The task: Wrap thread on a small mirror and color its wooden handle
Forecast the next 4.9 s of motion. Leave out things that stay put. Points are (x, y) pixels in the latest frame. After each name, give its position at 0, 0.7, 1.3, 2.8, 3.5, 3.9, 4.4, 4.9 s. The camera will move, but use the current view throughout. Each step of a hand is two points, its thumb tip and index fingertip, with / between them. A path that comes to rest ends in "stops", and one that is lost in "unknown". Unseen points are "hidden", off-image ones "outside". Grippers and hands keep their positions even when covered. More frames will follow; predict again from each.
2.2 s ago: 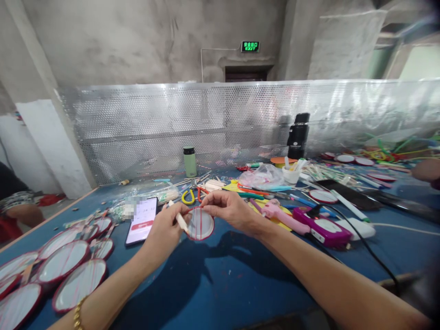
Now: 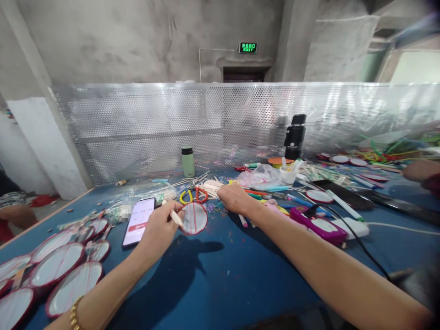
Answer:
small round red-rimmed mirror: (193, 218) (193, 218) (187, 206) (196, 228) (199, 233) (193, 219) (194, 224) (190, 217)
cream pointed pen: (175, 217) (175, 217) (166, 208) (174, 220) (177, 222) (172, 216) (174, 218) (170, 214)
left hand: (184, 212)/(185, 218) (185, 211)/(184, 218) (186, 204)/(183, 208) (199, 217)/(194, 220) (201, 219)/(196, 223) (195, 212)/(192, 212) (198, 214)/(195, 215) (192, 213)/(190, 213)

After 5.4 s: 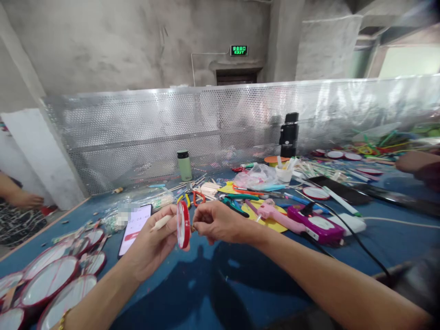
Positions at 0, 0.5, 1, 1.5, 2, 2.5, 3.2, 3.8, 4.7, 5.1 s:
small round red-rimmed mirror: (183, 225) (182, 228) (178, 225) (188, 217) (190, 221) (189, 221) (177, 213) (179, 213) (185, 217) (188, 222)
thin yellow elastic thread: (192, 229) (196, 219) (203, 260) hidden hidden hidden hidden hidden hidden hidden
left hand: (185, 220)/(184, 219) (184, 220)/(184, 221) (183, 219)/(184, 219) (182, 212)/(181, 217) (183, 216)/(183, 222) (181, 215)/(182, 221) (169, 208)/(171, 213) (170, 210)/(173, 213) (175, 212)/(178, 216) (178, 216)/(179, 223)
right hand: (195, 230)/(197, 230) (199, 210)/(200, 215) (209, 254)/(194, 260) (203, 215)/(196, 192) (189, 237)/(184, 200) (183, 232)/(179, 222) (189, 227)/(185, 226) (195, 231)/(187, 225) (197, 210)/(193, 208) (192, 206)/(190, 209)

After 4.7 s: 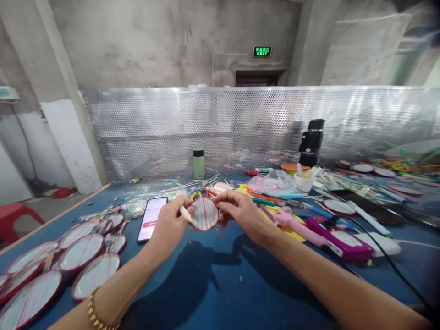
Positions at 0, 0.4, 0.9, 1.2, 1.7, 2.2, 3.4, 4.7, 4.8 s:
small round red-rimmed mirror: (204, 214) (207, 218) (208, 220) (213, 217) (222, 227) (219, 221) (212, 221) stops
cream pointed pen: (186, 214) (189, 217) (189, 216) (189, 220) (191, 232) (193, 225) stops
left hand: (195, 207)/(197, 211) (198, 212)/(197, 219) (198, 212)/(199, 219) (198, 215)/(205, 211) (201, 229)/(216, 223) (202, 219)/(212, 216) (198, 220)/(208, 214) stops
right hand: (216, 208)/(212, 206) (213, 204)/(210, 207) (212, 207)/(212, 213) (229, 185)/(221, 193) (238, 211)/(238, 221) (222, 228)/(223, 221) (223, 218)/(222, 221) (220, 218)/(220, 219) (221, 214)/(219, 214)

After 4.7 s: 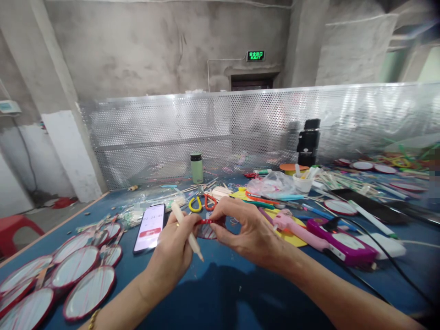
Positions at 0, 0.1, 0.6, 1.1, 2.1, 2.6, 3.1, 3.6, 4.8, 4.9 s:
small round red-rimmed mirror: (207, 228) (207, 228) (211, 229) (211, 230) (204, 223) (207, 220) (212, 243) (213, 245) hidden hidden
cream pointed pen: (187, 230) (187, 230) (187, 232) (187, 232) (185, 224) (177, 216) (169, 211) (177, 216) (186, 229) (186, 230)
left hand: (193, 228)/(202, 223) (193, 227)/(201, 222) (193, 228)/(205, 222) (193, 229)/(207, 223) (195, 216)/(195, 223) (191, 208)/(190, 209) (182, 199)/(189, 204) (180, 205)/(200, 218) (189, 225)/(212, 241) (193, 229)/(212, 241)
right hand: (214, 225)/(214, 227) (215, 222)/(213, 222) (215, 223)/(213, 224) (214, 225)/(214, 226) (213, 222)/(217, 229) (217, 220)/(222, 226) (223, 241)/(224, 247) (218, 230)/(225, 236) (202, 236)/(200, 241) (203, 236)/(200, 240)

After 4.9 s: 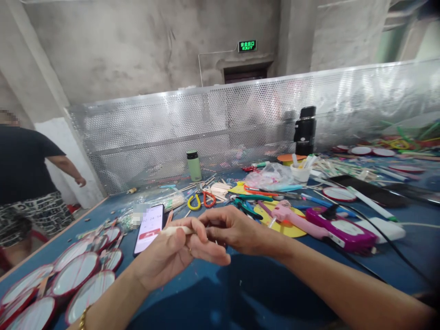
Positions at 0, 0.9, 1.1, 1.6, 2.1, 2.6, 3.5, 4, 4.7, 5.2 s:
cream pointed pen: (179, 230) (182, 236) (182, 236) (184, 236) (184, 229) (190, 222) (187, 224) (190, 215) (194, 210) (195, 213)
left hand: (184, 229)/(206, 239) (201, 251)/(211, 236) (201, 251)/(212, 236) (181, 261)/(219, 223) (176, 239)/(223, 218) (158, 199)/(220, 212) (158, 199)/(222, 218) (157, 201)/(217, 204) (158, 199)/(212, 201) (159, 200)/(210, 198)
right hand: (198, 234)/(196, 239) (197, 234)/(193, 236) (198, 233)/(194, 237) (199, 230)/(195, 237) (202, 235)/(181, 226) (203, 223)/(192, 228) (200, 229)/(182, 222) (200, 223)/(191, 232) (203, 214)/(200, 228) (203, 216)/(203, 229)

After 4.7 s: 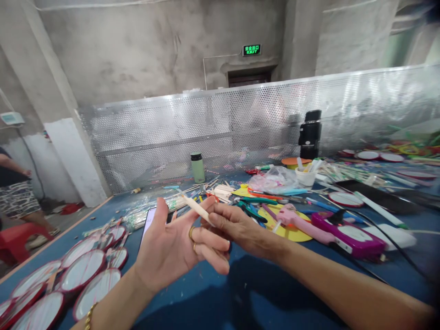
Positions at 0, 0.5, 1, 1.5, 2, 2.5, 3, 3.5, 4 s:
cream pointed pen: (200, 211) (202, 214) (207, 200) (197, 209) (195, 215) (188, 218) (186, 221) (193, 230) (181, 220)
left hand: (165, 200)/(218, 203) (166, 200)/(216, 200) (165, 200)/(208, 197) (163, 201)/(210, 196) (192, 217)/(209, 193) (208, 214)/(216, 215) (209, 217)/(221, 226) (212, 226)/(216, 226) (199, 214)/(202, 212)
right hand: (210, 215)/(206, 229) (210, 217)/(209, 230) (214, 203)/(211, 221) (202, 217)/(196, 227) (197, 224)/(189, 228) (195, 221)/(184, 224) (197, 234)/(184, 223) (253, 167)/(251, 152) (274, 139)/(267, 138)

